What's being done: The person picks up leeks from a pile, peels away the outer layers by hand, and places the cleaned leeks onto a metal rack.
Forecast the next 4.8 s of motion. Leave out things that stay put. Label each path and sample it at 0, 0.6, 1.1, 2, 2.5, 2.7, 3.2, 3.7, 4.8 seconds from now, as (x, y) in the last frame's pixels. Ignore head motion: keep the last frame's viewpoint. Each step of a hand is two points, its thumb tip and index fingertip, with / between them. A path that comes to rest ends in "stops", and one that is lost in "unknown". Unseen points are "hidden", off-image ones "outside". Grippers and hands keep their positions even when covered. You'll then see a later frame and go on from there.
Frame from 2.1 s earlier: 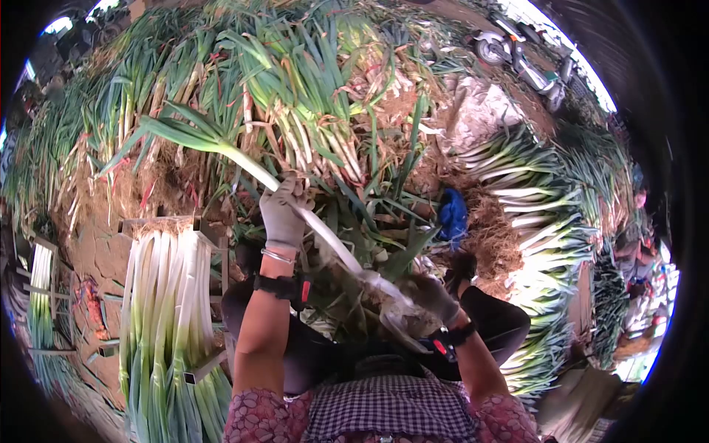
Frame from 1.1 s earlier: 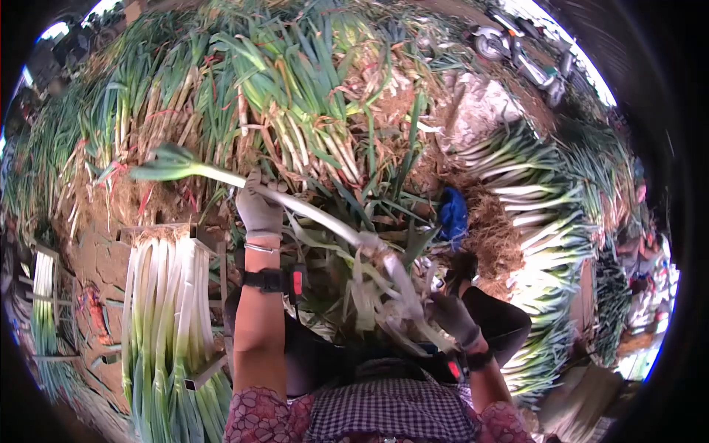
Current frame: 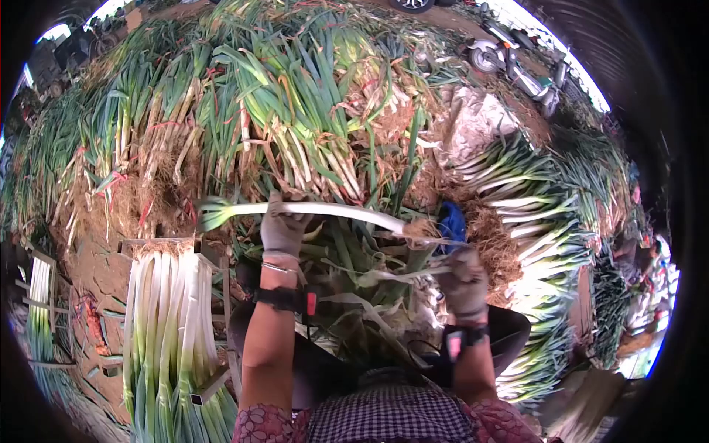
leek: (305, 207) (294, 231) (589, 268) hidden hidden hidden hidden hidden hidden
leek: hidden hidden hidden hidden (337, 146) (337, 160) (332, 143) (343, 191) (389, 230)
left hand: (272, 191)/(289, 196) (266, 201)/(280, 205) (589, 298)/(595, 273) (373, 243)/(369, 236) (349, 253)/(351, 248) (343, 250)/(342, 244) (347, 240)/(350, 222) (529, 278)/(536, 255) (582, 401)/(589, 390)
right hand: (450, 261)/(441, 252) (473, 326)/(462, 310) (546, 361)/(558, 353) (556, 311)/(558, 305) (355, 197)/(356, 184) (379, 231)/(379, 229) (367, 206)/(367, 206) (379, 253)/(366, 252) (420, 324)/(403, 295)

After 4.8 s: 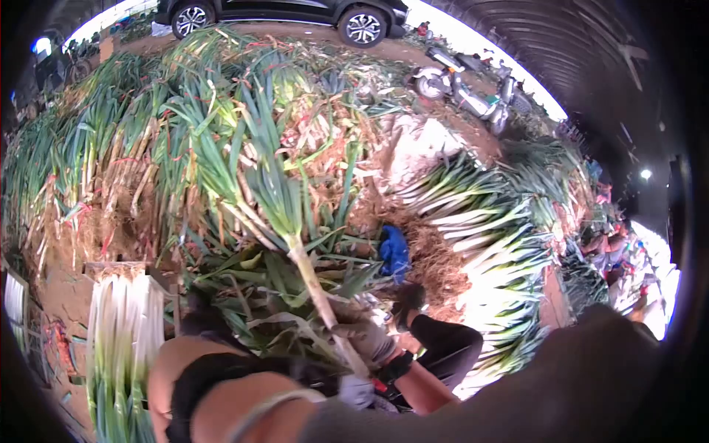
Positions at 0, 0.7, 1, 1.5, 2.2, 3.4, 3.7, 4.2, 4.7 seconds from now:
leek: (294, 244) (257, 221) (258, 232) (259, 243) (234, 240) (237, 244) (237, 245) (225, 243) (231, 245)
left hand: (517, 397)/(528, 383) (259, 224)/(263, 216) (261, 233)/(277, 229) (261, 243)/(270, 238) (243, 234)/(247, 230) (234, 236)/(235, 230) (231, 235)/(231, 226) (219, 230)/(218, 221) (221, 233)/(217, 220)
right hand: (333, 331)/(319, 306) (309, 314)/(295, 295) (270, 244)/(276, 230) (266, 252)/(269, 238) (292, 287)/(295, 256) (251, 274)/(254, 266) (249, 269)/(254, 262) (251, 289)/(251, 279) (249, 261)/(249, 251)

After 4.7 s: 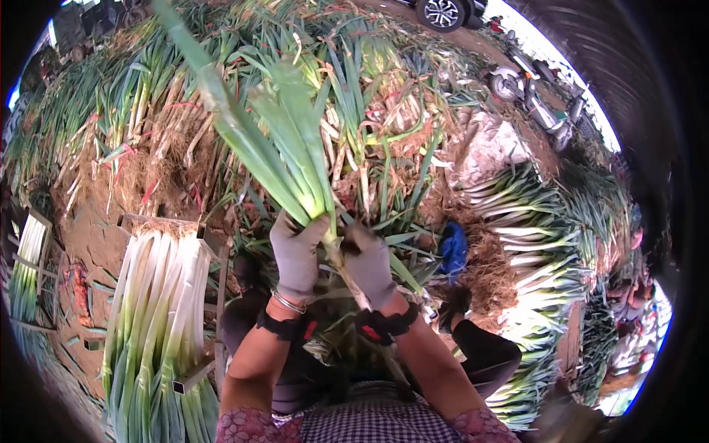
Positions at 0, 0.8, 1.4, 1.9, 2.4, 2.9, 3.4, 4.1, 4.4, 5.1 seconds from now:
leek: (323, 227) (313, 222) (301, 221) (317, 225) (319, 230) (313, 227) (293, 205) (309, 187) (334, 188) (337, 180)
left hand: (323, 216)/(318, 199) (309, 208)/(307, 194) (293, 197)/(298, 190) (300, 203)/(324, 191) (325, 209)/(331, 197) (303, 202)/(320, 200) (285, 191)/(299, 181) (298, 199)/(335, 185) (332, 209)/(362, 204) (356, 178)/(377, 182)
right hand: (342, 249)/(343, 237) (324, 245)/(332, 236) (364, 309)/(360, 299) (337, 243)/(335, 237) (335, 256)/(348, 246) (372, 263)/(370, 256) (366, 309)/(371, 296) (339, 250)/(347, 242) (358, 261)/(352, 256) (379, 305)/(378, 300)

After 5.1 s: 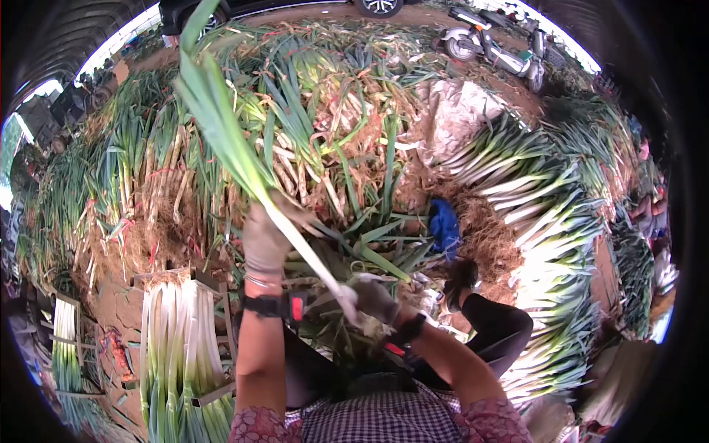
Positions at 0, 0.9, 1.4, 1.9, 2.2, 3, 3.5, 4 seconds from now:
leek: (266, 203) (280, 208) (603, 245) (538, 381) hidden hidden hidden hidden
leek: (315, 158) hidden hidden hidden hidden (310, 152) (265, 220) (260, 251)
left hand: (250, 202)/(276, 198) (292, 215)/(284, 208) (573, 284)/(584, 252) (424, 267)/(425, 259) (358, 257)/(359, 250) (293, 254)/(298, 246) (260, 211)/(270, 207) (265, 235)/(275, 229)
right hand: (358, 302)/(357, 297) (400, 338)/(396, 320) (550, 331)/(559, 317) (502, 380)/(500, 381) (564, 308)/(571, 304) (321, 186)/(332, 178) (320, 270)/(318, 241) (285, 273)/(292, 264)

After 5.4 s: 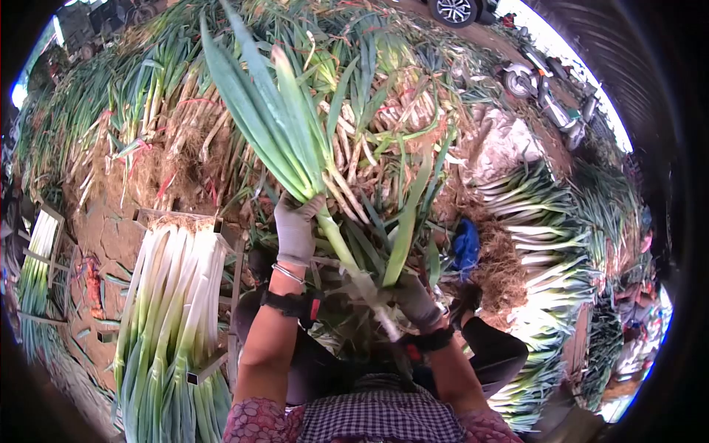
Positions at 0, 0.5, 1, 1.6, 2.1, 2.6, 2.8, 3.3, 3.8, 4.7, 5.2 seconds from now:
leek: (321, 213) (322, 216) (309, 214) (329, 194) (319, 204) (325, 201) (333, 206) (336, 199) (296, 196) (316, 199) (308, 197)
left hand: (320, 194)/(314, 183) (327, 202)/(322, 192) (311, 198)/(305, 185) (337, 197)/(339, 189) (329, 198)/(326, 191) (319, 192)/(333, 189) (323, 195)/(337, 191) (333, 201)/(338, 194) (284, 184)/(305, 186) (298, 181)/(328, 173) (287, 171)/(313, 167)
right hand: (380, 293)/(378, 282) (362, 268)/(367, 260) (372, 293)/(373, 288) (360, 276)/(367, 249) (384, 274)/(389, 264) (350, 247)/(357, 232) (340, 228)/(350, 210) (336, 198)/(341, 171) (380, 231)/(372, 223) (371, 271)/(361, 242) (384, 301)/(375, 295)

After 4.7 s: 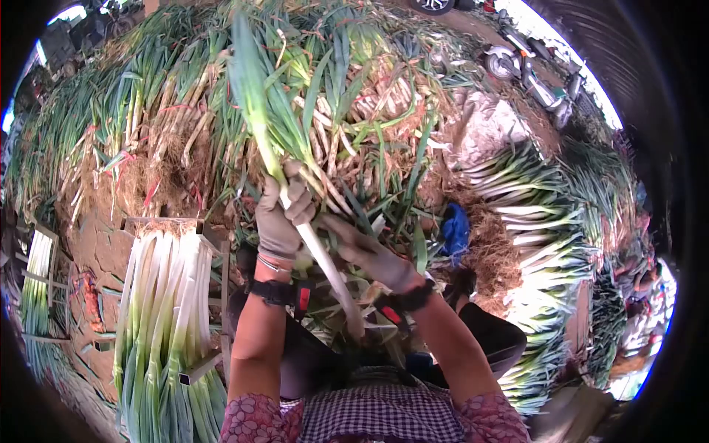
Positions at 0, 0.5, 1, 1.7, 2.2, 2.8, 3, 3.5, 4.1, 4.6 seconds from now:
leek: (282, 190) (277, 189) (279, 214) (601, 323) hidden hidden hidden hidden hidden hidden
leek: (307, 162) (307, 162) (307, 162) (307, 162) (307, 162) (307, 162) (306, 161) (311, 197) (328, 233) (326, 206)
left hand: (262, 175)/(292, 164) (255, 166)/(280, 160) (254, 185)/(258, 176) (559, 298)/(562, 280) (377, 246)/(375, 243) (346, 227)/(349, 221) (329, 220)/(334, 214) (301, 177)/(310, 173) (316, 217)/(325, 214) (286, 189)/(312, 180)
right hand: (345, 260)/(335, 231) (365, 289)/(355, 285) (372, 299)/(368, 280) (537, 389)/(543, 383) (487, 394)/(492, 386) (346, 199)/(345, 191) (338, 204)/(345, 199) (381, 269)/(384, 259) (358, 259)/(359, 254) (341, 259)/(348, 245)

